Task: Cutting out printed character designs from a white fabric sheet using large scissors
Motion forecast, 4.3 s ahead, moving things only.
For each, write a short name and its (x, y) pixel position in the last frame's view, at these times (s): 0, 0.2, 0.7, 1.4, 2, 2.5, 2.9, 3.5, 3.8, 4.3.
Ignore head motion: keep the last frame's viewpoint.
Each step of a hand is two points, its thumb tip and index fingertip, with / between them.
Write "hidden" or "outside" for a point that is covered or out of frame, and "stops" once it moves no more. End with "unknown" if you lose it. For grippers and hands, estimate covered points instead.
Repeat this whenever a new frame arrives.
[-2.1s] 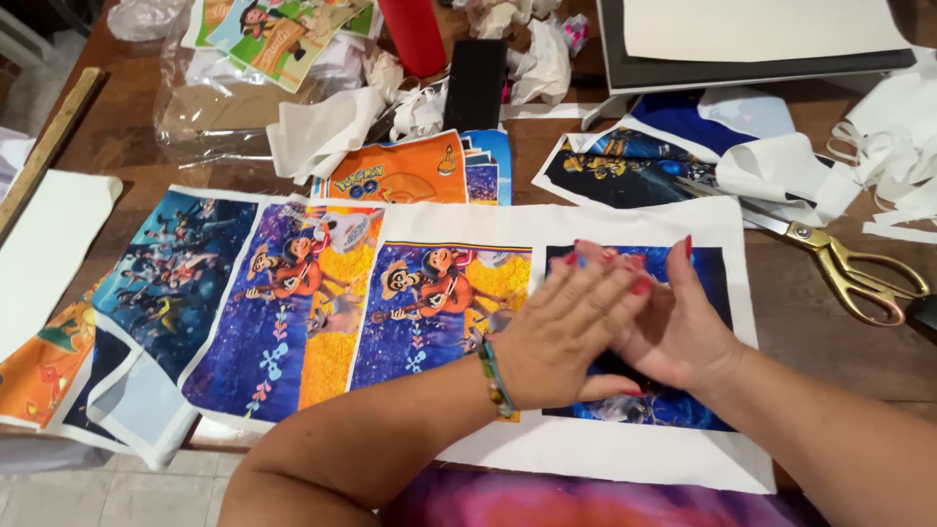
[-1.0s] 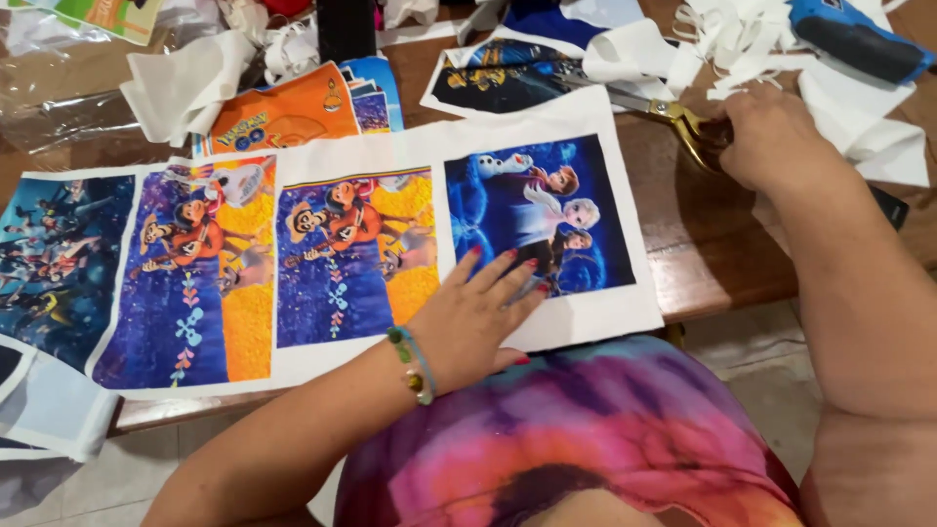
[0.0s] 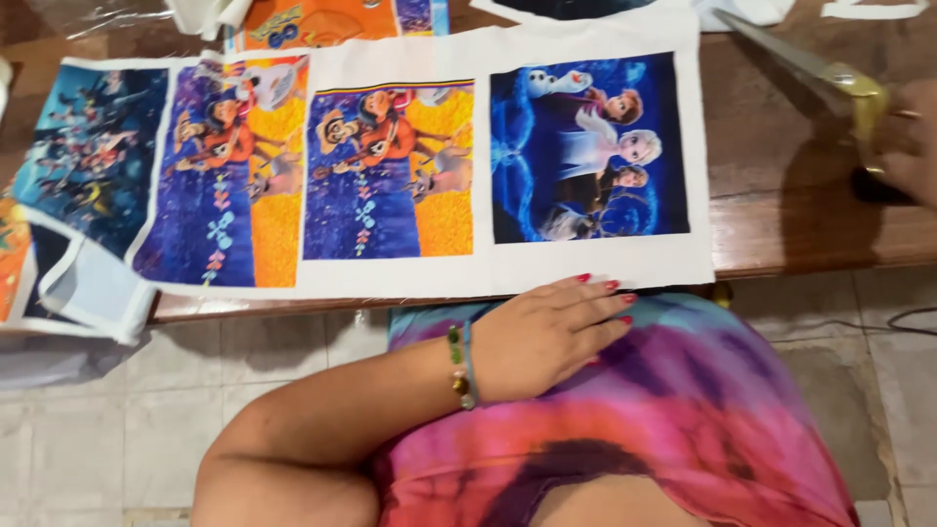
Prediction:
gold-handled scissors: (840, 79) (849, 51) (917, 131) (897, 96) (882, 127) (912, 268) (803, 249) (805, 249) (787, 248) (784, 245)
left hand: (604, 356)/(630, 326) (629, 358)/(656, 322) (641, 345)/(662, 328) (644, 344)/(658, 313) (643, 346)/(669, 299) (649, 359)/(683, 298) (652, 350)/(686, 302) (655, 346)/(690, 301) stops
right hand: (896, 87)/(918, 106) (891, 124)/(882, 84) (933, 221)/(902, 178) outside/(864, 155) (920, 201)/(834, 183) outside (898, 287)/(841, 267) (907, 297)/(854, 264) (877, 296)/(833, 266) (878, 292)/(835, 262)

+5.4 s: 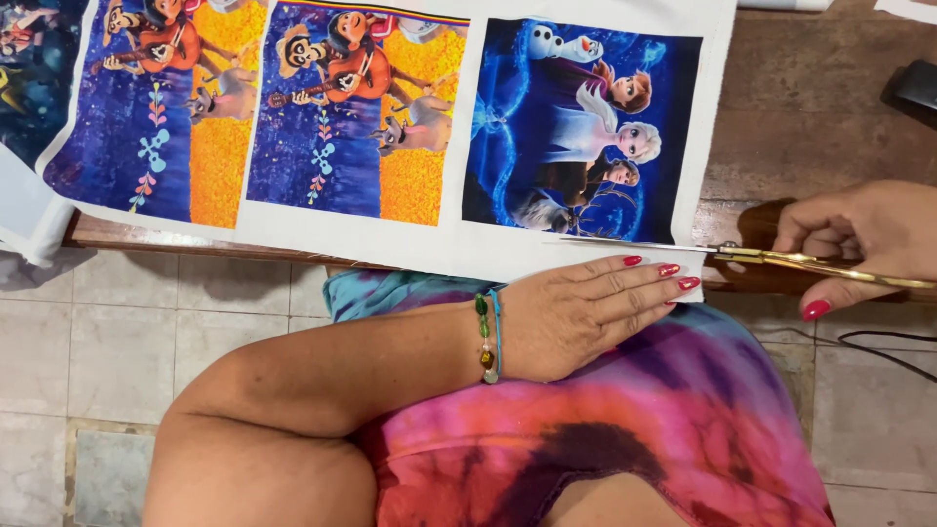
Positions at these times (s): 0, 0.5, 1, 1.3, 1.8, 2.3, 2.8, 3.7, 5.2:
gold-handled scissors: (729, 255) (719, 253) (704, 247) (700, 247) (673, 242) (653, 241) (631, 235) (610, 222) (580, 199)
left hand: (623, 338)/(674, 309) (622, 338)/(677, 309) (629, 338)/(681, 311) (630, 340)/(682, 309) (631, 339)/(681, 309) (632, 341)/(679, 312) (638, 339)/(687, 309) (650, 332)/(697, 302) (662, 317)/(713, 302)
right hand: (807, 310)/(788, 272) (781, 314)/(770, 262) (761, 312)/(757, 258) (762, 310)/(757, 263) (728, 306)/(722, 264) (704, 305)/(703, 258) (682, 295)/(678, 250) (656, 273)/(650, 239) (652, 235)/(629, 201)

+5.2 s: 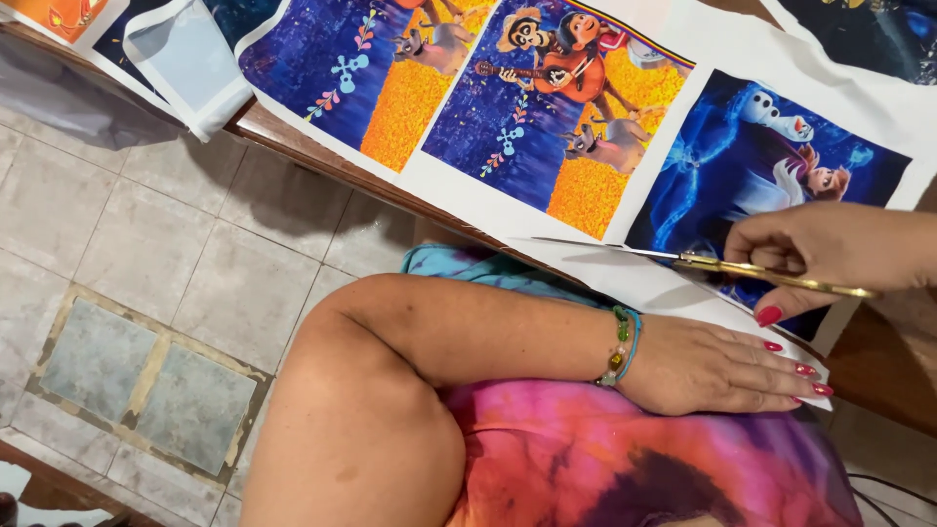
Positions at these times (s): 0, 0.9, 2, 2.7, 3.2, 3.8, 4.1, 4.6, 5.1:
gold-handled scissors: (694, 262) (702, 288) (693, 302) (691, 300) (678, 292) (663, 278) (646, 270) (634, 262) (621, 249)
white fabric strip: (674, 296) (604, 293) (605, 293) (605, 287) (605, 284) (600, 282) (602, 285) (600, 286) (595, 282)
left hand: (742, 403)/(801, 407) (545, 310)/(578, 300) (570, 285)/(586, 283) (576, 281)/(592, 277) (575, 283)/(593, 278) (576, 282)/(595, 280) (581, 284)/(596, 279) (581, 291)/(594, 282) (586, 286)/(576, 289)
right hand: (759, 321)/(744, 281) (750, 351)/(736, 312) (739, 363)/(725, 332) (731, 371)/(719, 333) (710, 363)/(706, 332) (695, 353)/(699, 319) (671, 342)/(680, 310) (659, 335)/(670, 299) (650, 322)/(657, 288)

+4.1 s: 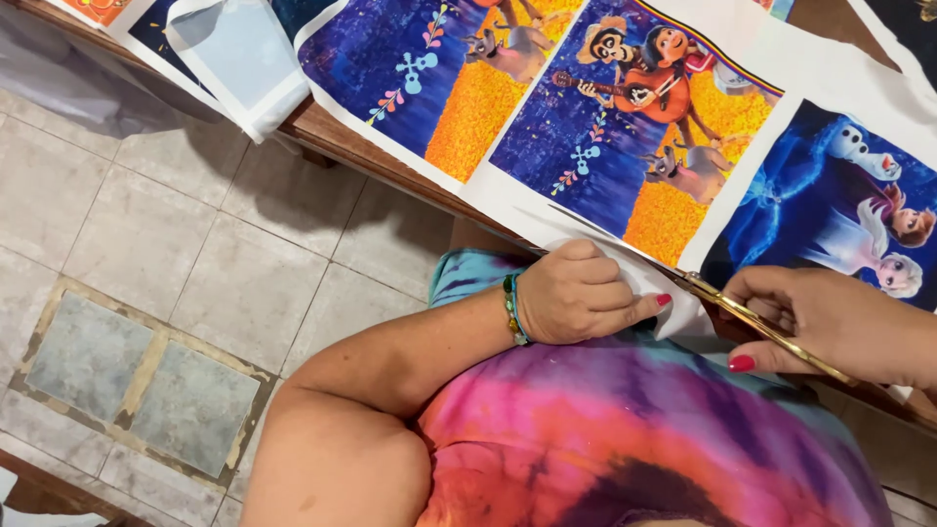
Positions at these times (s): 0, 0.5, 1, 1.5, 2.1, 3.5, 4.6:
gold-handled scissors: (698, 285) (685, 277) (673, 263) (652, 246) (628, 230) (585, 201) (885, 306)
white fabric sheet with character prints: (624, 132) (623, 133) (620, 130) (620, 129) (620, 126) (626, 106) (636, 138)
white fabric strip: (674, 305) (671, 305) (669, 301) (663, 297) (661, 293) (667, 291) (399, 51)
left hand: (648, 301)/(667, 298) (648, 309)/(665, 301) (657, 305)/(646, 308) (651, 313)/(665, 305) (647, 312)/(662, 306) (647, 295)/(668, 301) (380, 28)/outside
right hand: (726, 362)/(733, 328) (714, 354)/(722, 317) (704, 341)/(709, 305) (691, 324)/(690, 284) (665, 299)/(670, 270) (614, 254)/(622, 244) (897, 362)/(862, 327)

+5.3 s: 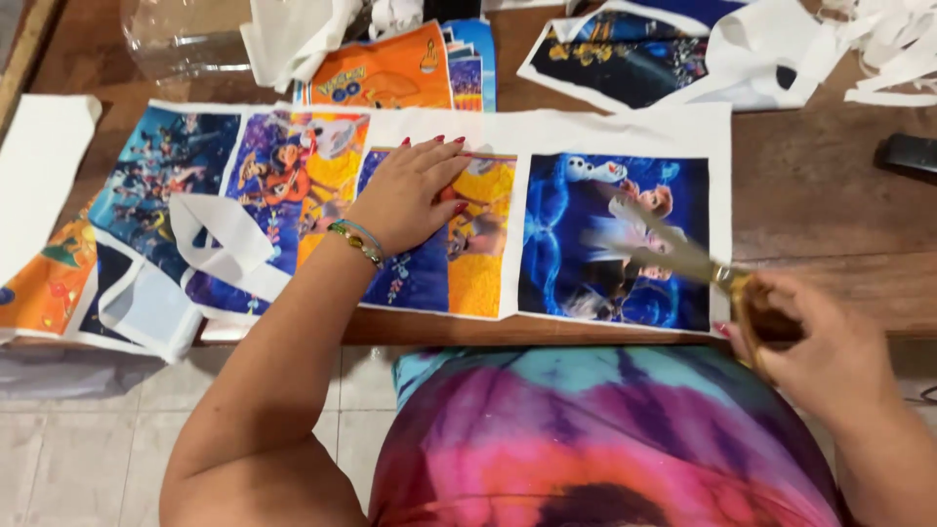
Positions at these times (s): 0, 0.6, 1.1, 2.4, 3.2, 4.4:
gold-handled scissors: (717, 274) (684, 267) (611, 169) (780, 321) (761, 310) (757, 302)
white fabric sheet with character prints: (417, 237) (414, 226) (398, 259) (385, 265) stops
left hand: (455, 202)/(468, 159) (438, 129)/(423, 131) (342, 219)/(322, 201) (602, 285)/(623, 235) (604, 289)/(587, 199) (603, 290)/(581, 199)
right hand: (727, 334)/(751, 280) (706, 326)/(723, 260) (646, 225)/(632, 163) (818, 378)/(789, 366) (788, 370)/(774, 340) (784, 364)/(774, 348)

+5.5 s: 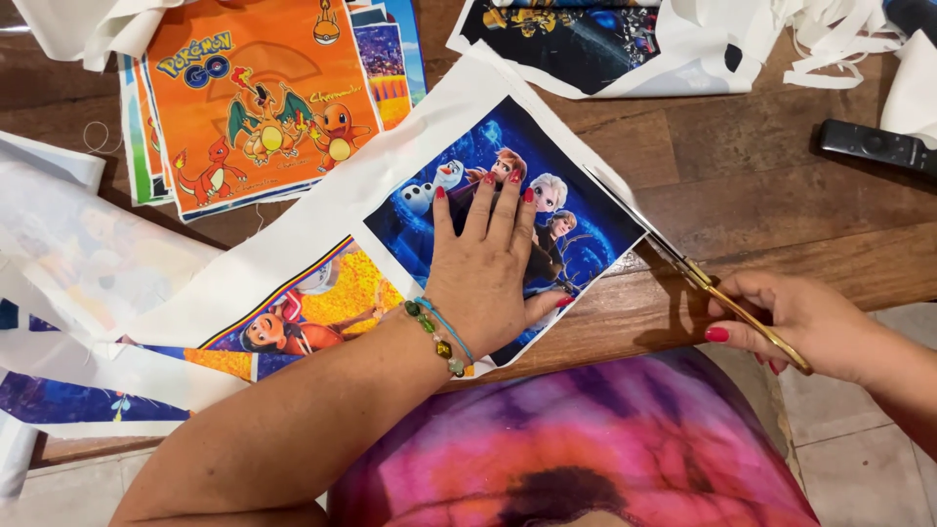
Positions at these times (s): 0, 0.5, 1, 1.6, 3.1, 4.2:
gold-handled scissors: (694, 274) (679, 261) (672, 255) (663, 246) (649, 229) (630, 209)
left hand: (571, 296)/(533, 194) (572, 299)/(534, 196) (575, 303)/(537, 199) (574, 306)/(539, 203) (576, 307)/(541, 207) (579, 311)/(545, 211)
right hand: (715, 335)/(713, 319) (695, 326)/(701, 311) (683, 318)/(696, 302) (673, 309)/(685, 292) (657, 283)/(674, 278) (638, 261)/(658, 262)

